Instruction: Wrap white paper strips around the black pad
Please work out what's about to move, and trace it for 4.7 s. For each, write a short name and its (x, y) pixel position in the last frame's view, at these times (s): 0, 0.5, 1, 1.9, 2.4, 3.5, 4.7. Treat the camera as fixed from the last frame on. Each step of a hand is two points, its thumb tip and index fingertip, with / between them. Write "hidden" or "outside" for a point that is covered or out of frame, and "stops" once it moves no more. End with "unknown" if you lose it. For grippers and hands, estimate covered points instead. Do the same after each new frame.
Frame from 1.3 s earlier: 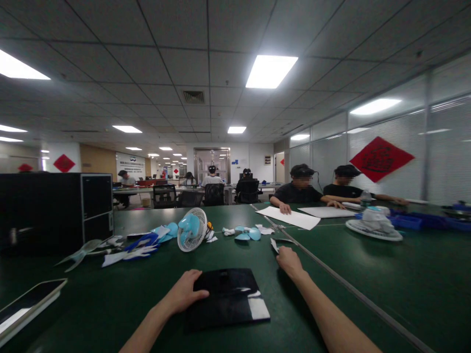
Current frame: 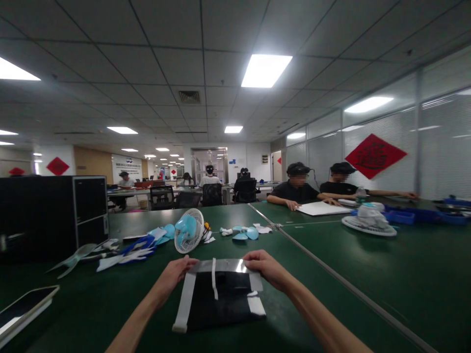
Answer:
clear film with white paper strips: (216, 266) (217, 269) (220, 292) (221, 297) (221, 300) stops
left hand: (190, 255)/(199, 262) (198, 273)/(198, 278) (202, 294)/(195, 298) (199, 301)/(192, 305) (200, 304)/(194, 308) (204, 305)/(221, 309) (205, 304)/(219, 309)
right hand: (244, 265)/(241, 267) (245, 265)/(241, 267) (253, 292)/(250, 291) (253, 292)/(250, 291) (252, 296)/(248, 295) (253, 301)/(249, 295) (231, 330)/(218, 325)

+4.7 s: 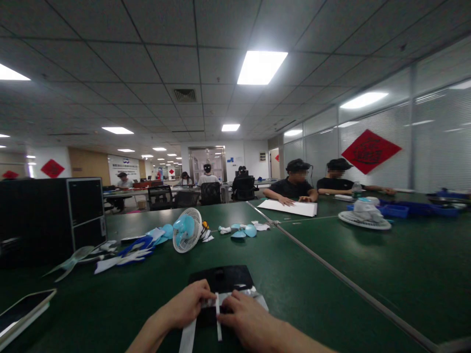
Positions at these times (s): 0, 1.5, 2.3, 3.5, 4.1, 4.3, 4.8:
black glossy pad: (221, 291) (221, 291) (221, 291) (274, 270) (307, 272) (308, 273) (310, 274)
clear film with white paper strips: (220, 299) (219, 298) (219, 299) (266, 264) (298, 267) stops
left hand: (204, 303)/(218, 307) (189, 331)/(201, 309) (192, 319)/(201, 308) (161, 275)/(163, 273) stops
right hand: (230, 327)/(217, 322) (254, 318)/(241, 301) (253, 308)/(240, 303) (274, 251)/(275, 252) (315, 258)/(316, 260) (315, 260)/(317, 264) (324, 280)/(332, 287)

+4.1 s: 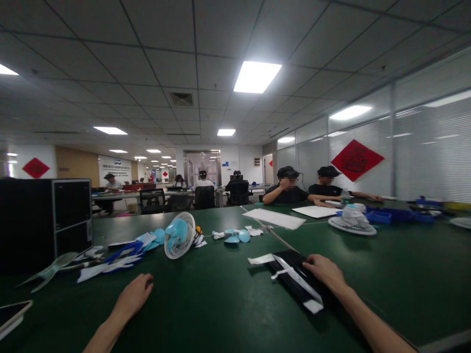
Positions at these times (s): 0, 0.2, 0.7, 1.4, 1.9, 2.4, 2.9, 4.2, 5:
black glossy pad: (298, 277) (299, 279) (301, 280) (301, 280) (301, 280) (301, 280) (302, 279) (245, 295) (214, 307)
clear film with white paper strips: (290, 273) (291, 274) (290, 274) (288, 274) (275, 230) (263, 245) stops
left hand: (151, 284)/(153, 282) (151, 284)/(154, 282) (152, 285)/(154, 283) (153, 286)/(154, 284) (153, 286)/(155, 284) (153, 286)/(154, 284) (154, 286)/(157, 283) (175, 283)/(176, 277) (195, 310)/(193, 282)
right hand: (306, 263)/(307, 265) (306, 265)/(308, 269) (314, 285)/(322, 292) (314, 289)/(311, 288) (286, 242)/(285, 240) (260, 253)/(258, 254) (307, 266)/(309, 267) (246, 272)/(244, 271) (253, 258)/(253, 253)

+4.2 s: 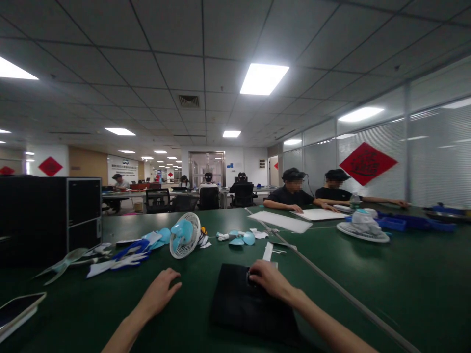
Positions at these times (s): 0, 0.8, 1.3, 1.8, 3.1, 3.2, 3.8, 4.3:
black glossy pad: (252, 299) (220, 309) (218, 304) stops
clear film with white paper strips: (269, 252) (269, 252) (270, 250) (273, 249) (216, 264) (214, 267) (216, 281) (218, 308)
left hand: (181, 283)/(182, 277) (200, 311)/(198, 283) (200, 304)/(196, 279) (199, 302)/(196, 279) (192, 264)/(196, 266) (192, 265)/(195, 270) (194, 285)/(192, 294) (194, 315)/(192, 319)
right hand: (251, 275)/(249, 274) (258, 262)/(258, 256) (267, 262)/(268, 261) (276, 259)/(275, 259) (247, 269)/(249, 272) (246, 272)/(248, 274) (247, 277)/(248, 279) (252, 299)/(250, 301)

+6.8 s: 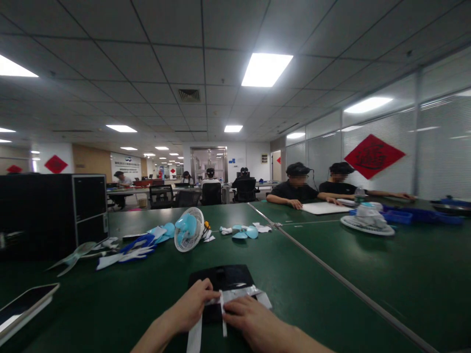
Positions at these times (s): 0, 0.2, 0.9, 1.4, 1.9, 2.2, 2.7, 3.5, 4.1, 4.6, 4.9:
black glossy pad: (222, 291) (222, 291) (222, 291) (222, 291) (222, 291) (223, 293) (224, 294) (310, 284) stops
clear film with white paper strips: (223, 296) (224, 296) (223, 297) (223, 296) (223, 296) (223, 296) (223, 296) (303, 281) (304, 280) (303, 279) (293, 248)
left hand: (206, 301)/(223, 304) (205, 302)/(223, 304) (204, 302)/(209, 309) (200, 304)/(203, 309) (201, 301)/(203, 305) (189, 274)/(190, 279) (167, 274)/(168, 272) (165, 280)/(165, 278) stops
right hand: (236, 330)/(218, 322) (237, 328)/(218, 325) (250, 306)/(237, 299) (257, 301)/(245, 300) (256, 291)/(249, 283) (242, 283)/(236, 271) (224, 278)/(221, 268) (314, 267)/(318, 267) (345, 301)/(351, 308) (340, 298)/(335, 299) (324, 264)/(317, 261)

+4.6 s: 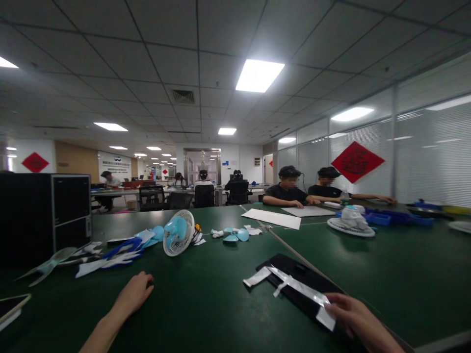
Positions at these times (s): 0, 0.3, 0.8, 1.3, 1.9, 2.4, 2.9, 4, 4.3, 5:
black glossy pad: (300, 285) (300, 285) (300, 285) (300, 285) (302, 283) (282, 272) (211, 310) (208, 299) stops
clear film with white paper strips: (290, 280) (281, 250) (259, 245) (256, 251) (256, 251) (256, 251) (256, 251) (257, 249) (259, 247) (269, 232)
left hand: (153, 286)/(153, 284) (153, 286)/(154, 284) (153, 287)/(154, 284) (153, 287)/(154, 284) (153, 288)/(154, 285) (153, 286)/(154, 284) (184, 284)/(184, 273) (189, 296)/(187, 278) (188, 293)/(185, 275) (188, 292)/(185, 273)
right hand: (324, 298)/(320, 299) (309, 265)/(303, 262) (263, 252)/(260, 254) (287, 257)/(288, 260) (309, 265)/(308, 268) (288, 252)/(286, 250) (212, 276)/(210, 267) (255, 259)/(258, 256) (258, 258)/(258, 257) (276, 240)/(274, 242)

